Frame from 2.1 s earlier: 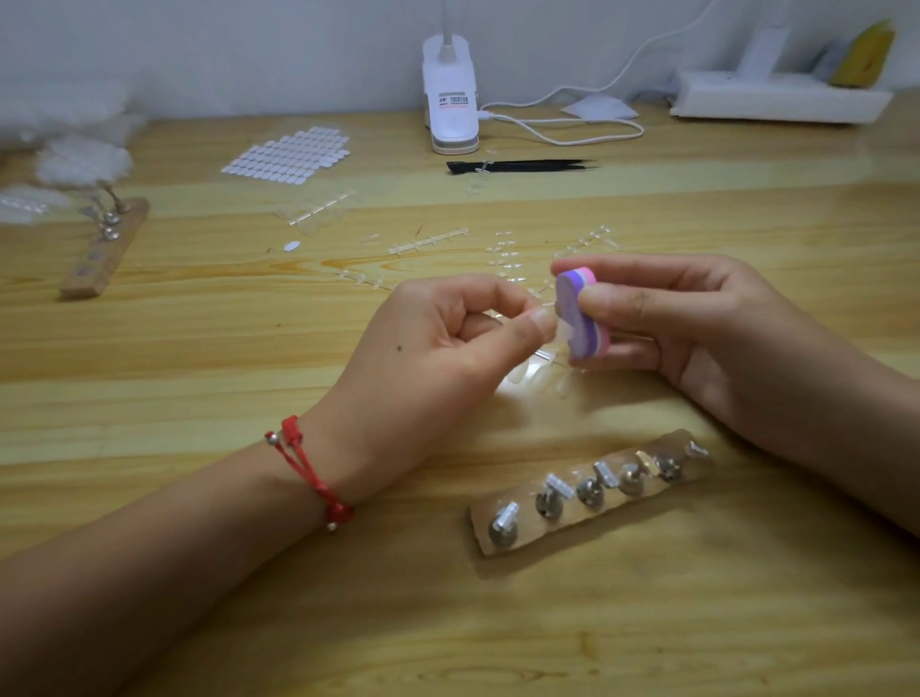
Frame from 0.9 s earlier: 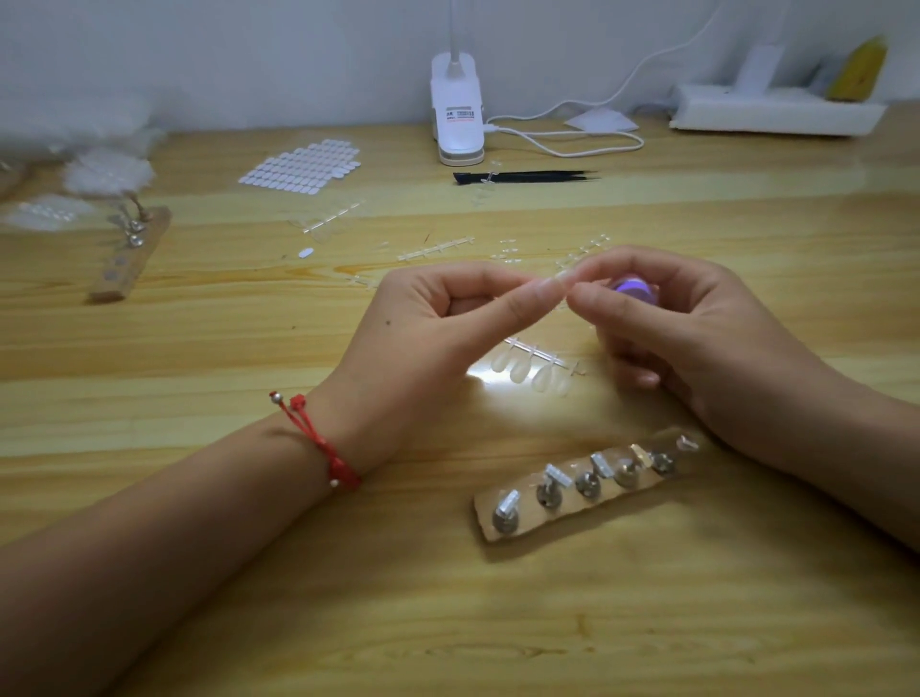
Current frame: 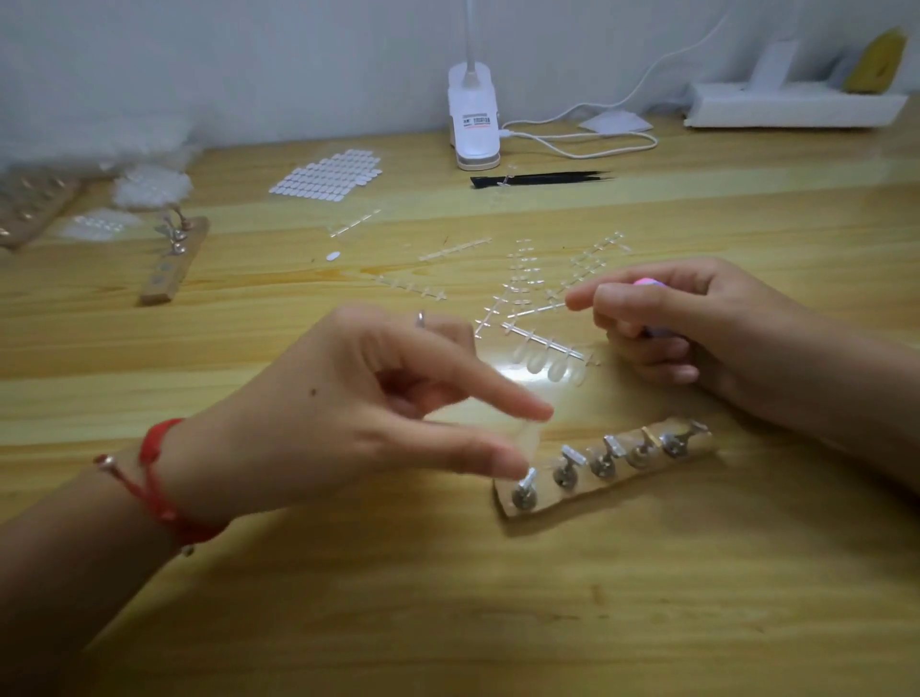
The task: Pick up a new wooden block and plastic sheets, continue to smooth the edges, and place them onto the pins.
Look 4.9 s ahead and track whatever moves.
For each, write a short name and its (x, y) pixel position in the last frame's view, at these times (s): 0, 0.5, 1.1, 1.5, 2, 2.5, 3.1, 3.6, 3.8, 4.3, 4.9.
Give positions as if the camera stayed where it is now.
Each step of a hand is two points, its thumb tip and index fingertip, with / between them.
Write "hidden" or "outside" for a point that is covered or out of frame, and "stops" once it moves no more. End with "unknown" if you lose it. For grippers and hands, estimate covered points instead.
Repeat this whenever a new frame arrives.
purple and pink nail buffer block: (651, 292) (662, 289) (640, 321) (642, 318) (665, 325) (668, 299) (666, 293) (668, 276) (659, 282) (659, 301) (660, 289)
clear plastic strip of nail tips: (548, 343) (548, 343) (548, 343) (548, 343) (548, 343) (548, 343) (572, 303) (586, 306) (586, 313) (587, 347) (595, 334)
clear plastic nail tip: (528, 438) (531, 483) (530, 479) (526, 480) (522, 460) (528, 453) stops
clear plastic nail tip: hidden hidden hidden hidden hidden hidden hidden (570, 287) (567, 290) (578, 329) (555, 319)
left hand: (527, 480)/(563, 409) (535, 524)/(569, 465) (557, 528)/(561, 463) (572, 562)/(552, 456) (567, 504)/(538, 472) (574, 533)/(543, 467) (556, 284)/(551, 284) (567, 284)/(560, 300) (563, 288)/(559, 300) (578, 327)/(582, 340) (573, 319)/(546, 334)
right hand: (583, 328)/(554, 315) (587, 311)/(579, 326) (573, 333)/(562, 365) (582, 320)/(568, 364) (599, 286)/(596, 328) (592, 303)/(590, 323) (576, 316)/(576, 321) (593, 281)/(584, 293) (589, 291)/(585, 307) (587, 350)/(589, 352) (567, 303)/(590, 314)

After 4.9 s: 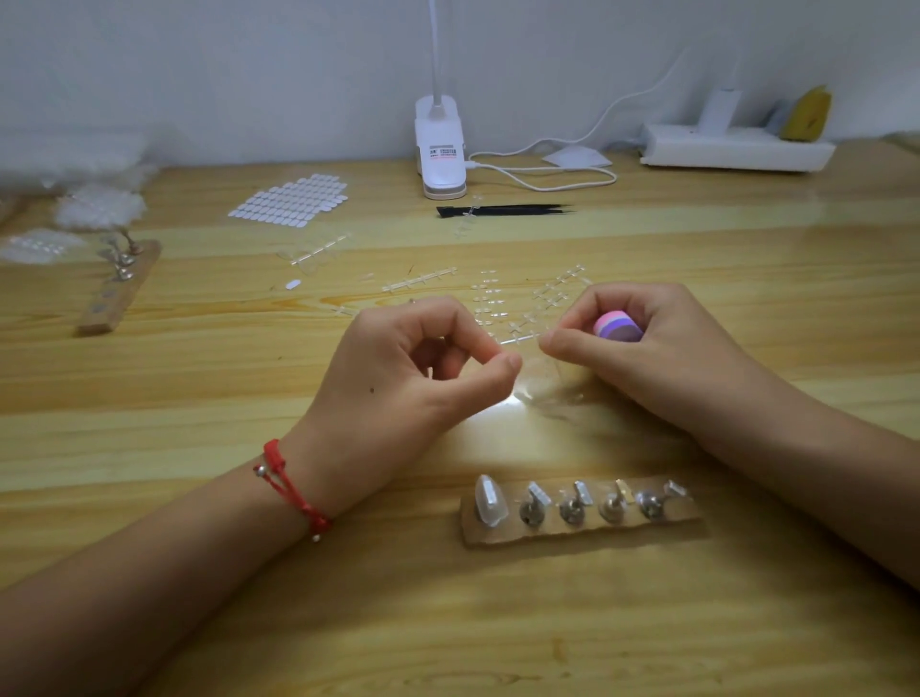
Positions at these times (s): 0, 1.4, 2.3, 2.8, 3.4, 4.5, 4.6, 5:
purple and pink nail buffer block: (617, 328) (516, 367) (516, 369) (515, 367) (515, 361) stops
clear plastic strip of nail tips: (555, 371) (500, 419) stops
clear plastic nail tip: (513, 359) (508, 333) (504, 333) (506, 335) (509, 337) (500, 325) (507, 334) (502, 326)
left hand: (531, 359)/(504, 375) (512, 321)/(503, 346) (505, 320)/(501, 342) (501, 318)/(497, 344) (507, 321)/(504, 348) (501, 319)/(502, 346) (509, 322)/(509, 350) (502, 316)/(502, 344)
right hand: (527, 340)/(550, 351) (535, 364)/(502, 327) (540, 362)/(502, 329) (540, 370)/(505, 332) (529, 383)/(522, 342) stops

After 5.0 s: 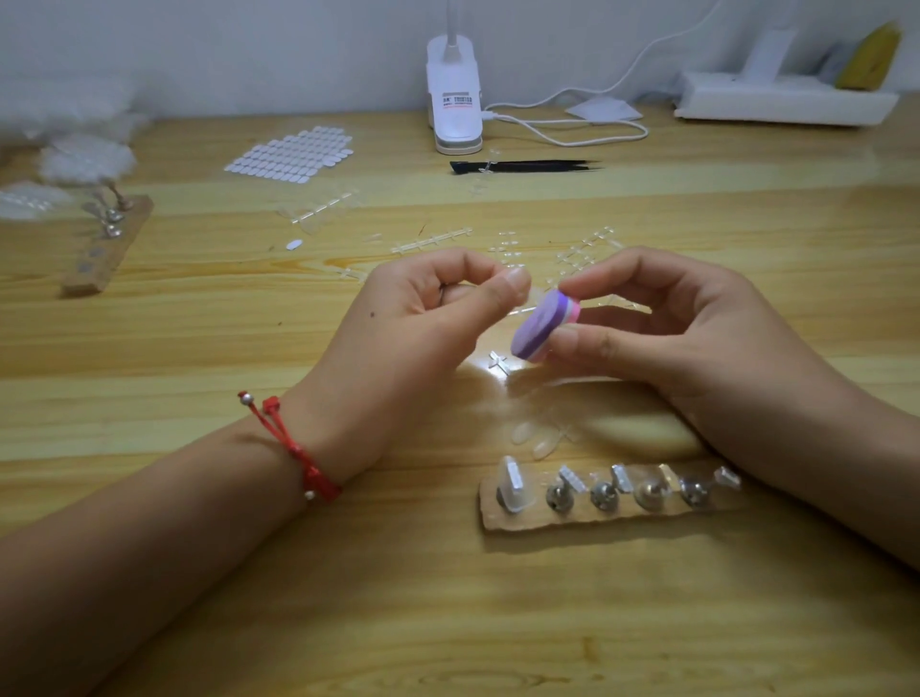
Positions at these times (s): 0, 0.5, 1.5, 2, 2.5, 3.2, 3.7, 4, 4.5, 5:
purple and pink nail buffer block: (543, 325) (548, 317) (543, 326) (547, 323) (545, 324) (547, 326) (548, 321) (565, 287) (650, 291) (654, 325)
clear plastic nail tip: (529, 289) (534, 301) (540, 313) (536, 310) (541, 312) (537, 310) (537, 309) (564, 331) (569, 288) (581, 354)
left hand: (529, 277)/(528, 309) (532, 289)/(532, 318) (532, 295)/(529, 330) (533, 293)/(530, 325) (538, 296)/(534, 333) (535, 295)/(530, 329) (531, 291)/(526, 322) (567, 304)/(566, 339) (570, 292)/(576, 309) (607, 383)/(613, 330)
right hand: (562, 354)/(559, 303) (571, 341)/(561, 296) (570, 347)/(547, 300) (576, 347)/(556, 298) (577, 341)/(544, 288) (576, 343)/(549, 292) (578, 346)/(550, 290) (590, 321)/(563, 276) (564, 299)/(561, 313) (581, 359)/(594, 396)

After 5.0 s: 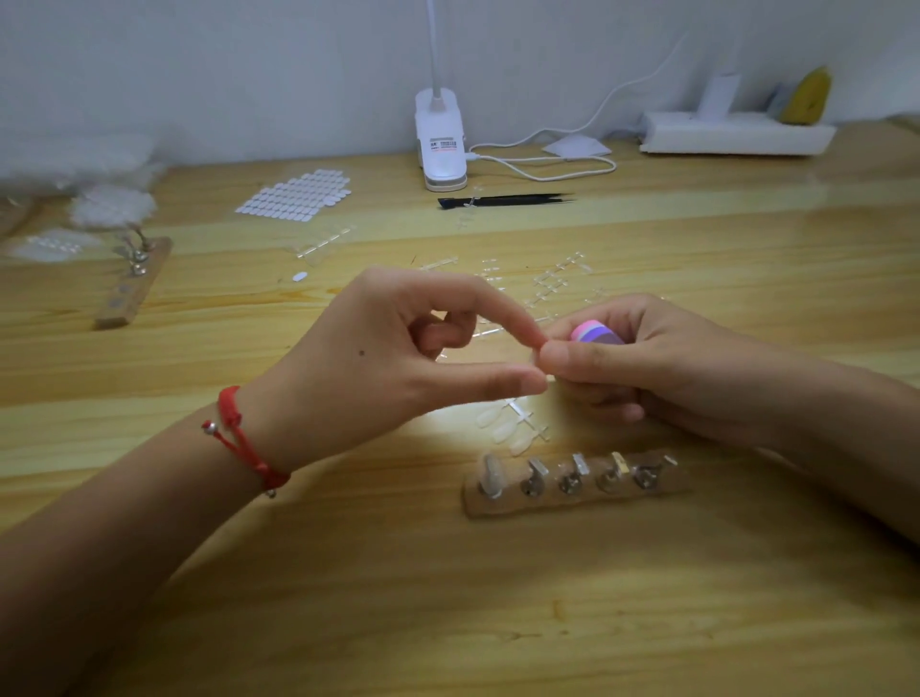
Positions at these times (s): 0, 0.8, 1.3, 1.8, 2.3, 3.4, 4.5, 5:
purple and pink nail buffer block: (595, 335) (607, 318) (579, 361) (596, 349) (626, 303) (558, 312) (536, 347) (537, 346)
clear plastic strip of nail tips: (517, 411) (517, 411) (495, 377) (523, 369) (543, 330) (502, 373) stops
clear plastic nail tip: (540, 361) (538, 465) stops
clear plastic nail tip: hidden hidden hidden hidden (528, 323) (506, 301) (517, 330) (515, 326)
left hand: (559, 383)/(564, 340) (580, 506)/(539, 457) (519, 390)/(494, 338) (484, 324)/(489, 319) (529, 324)/(529, 324) (506, 292)/(509, 328) (516, 323)/(524, 352) (509, 316)/(520, 342)
right hand: (539, 365)/(552, 395) (555, 342)/(514, 344) (497, 415)/(501, 385) (509, 403)/(539, 375) (548, 320)/(539, 326) (569, 300)/(513, 286) (541, 328)/(502, 304) (537, 325)/(503, 299)

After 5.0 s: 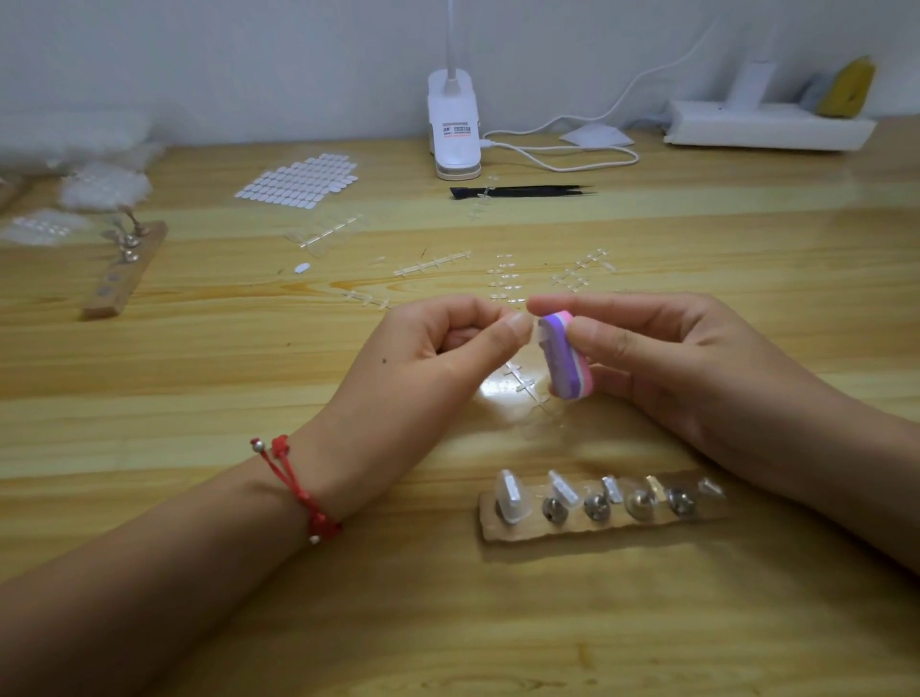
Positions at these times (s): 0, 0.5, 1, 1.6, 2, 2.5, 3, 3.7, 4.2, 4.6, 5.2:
purple and pink nail buffer block: (563, 355) (559, 327) (564, 321) (554, 338) (568, 316) (572, 310) (564, 328) (555, 341) (573, 314) (583, 302) (564, 317)
clear plastic nail tip: (538, 331) (540, 337) (541, 335) (535, 326) (541, 338) (544, 344) (546, 352) (533, 334) (546, 359) (538, 323) (526, 312)
left hand: (533, 320)/(541, 348) (541, 325)/(547, 351) (535, 329)/(540, 354) (530, 323)/(537, 351) (536, 330)/(539, 358) (543, 334)/(539, 368) (543, 339)/(537, 374) (530, 326)/(530, 358) (541, 344)/(536, 376) (533, 323)/(534, 354) (532, 317)/(537, 345)
right hand: (566, 333)/(526, 301) (593, 318)/(549, 293) (594, 313)/(550, 292) (588, 321)/(547, 299) (597, 310)/(562, 291) (602, 304)/(565, 284) (596, 319)/(549, 292) (589, 331)/(540, 299) (596, 302)/(564, 281) (615, 284)/(590, 254) (586, 341)/(550, 267)

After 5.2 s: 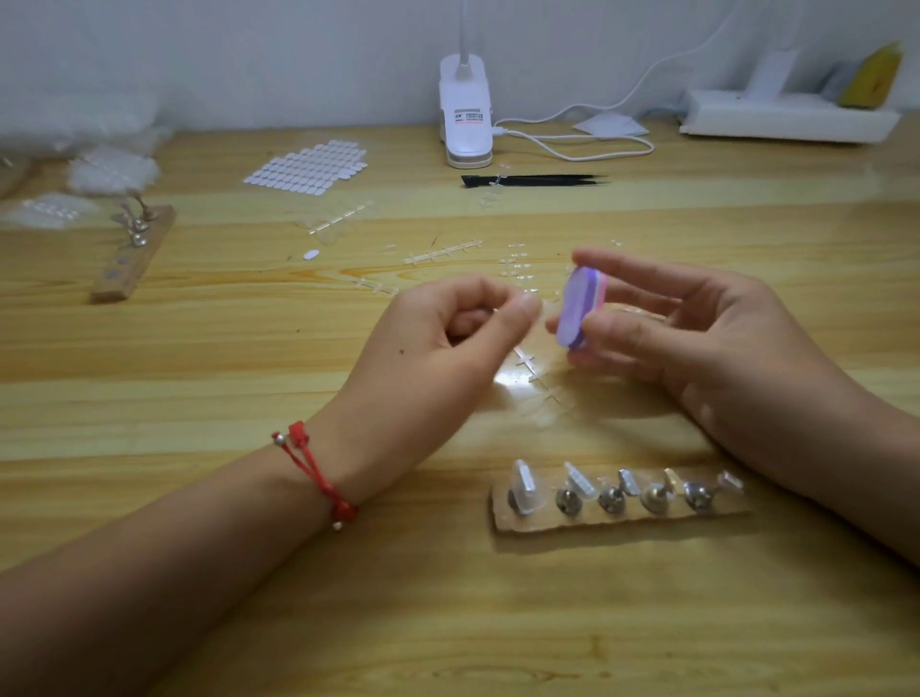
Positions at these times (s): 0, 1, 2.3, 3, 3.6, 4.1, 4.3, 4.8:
purple and pink nail buffer block: (581, 306) (611, 291) (705, 348) (701, 349) (679, 307) (646, 362) (655, 354) (681, 337)
clear plastic strip of nail tips: (539, 378) (539, 378) (539, 378) (539, 378) (539, 378) (558, 393) (560, 375) (610, 313)
clear plastic nail tip: (540, 302) (556, 312) (632, 478) stops
clear plastic nail tip: hidden hidden hidden hidden (540, 396) (542, 393) (550, 380) (586, 354)
left hand: (548, 306)/(553, 335) (560, 319)/(561, 349) (671, 518)/(637, 471) (695, 471)/(634, 425) (559, 400)/(548, 391) (552, 400)/(536, 393) (562, 376)/(542, 371) (587, 355)/(591, 376)
right hand: (604, 331)/(567, 255) (601, 314)/(605, 265) (611, 307)/(646, 341) (606, 311)/(634, 332) (607, 304)/(623, 323) (559, 385)/(557, 377) (557, 374)/(560, 379) (603, 376)/(585, 383)

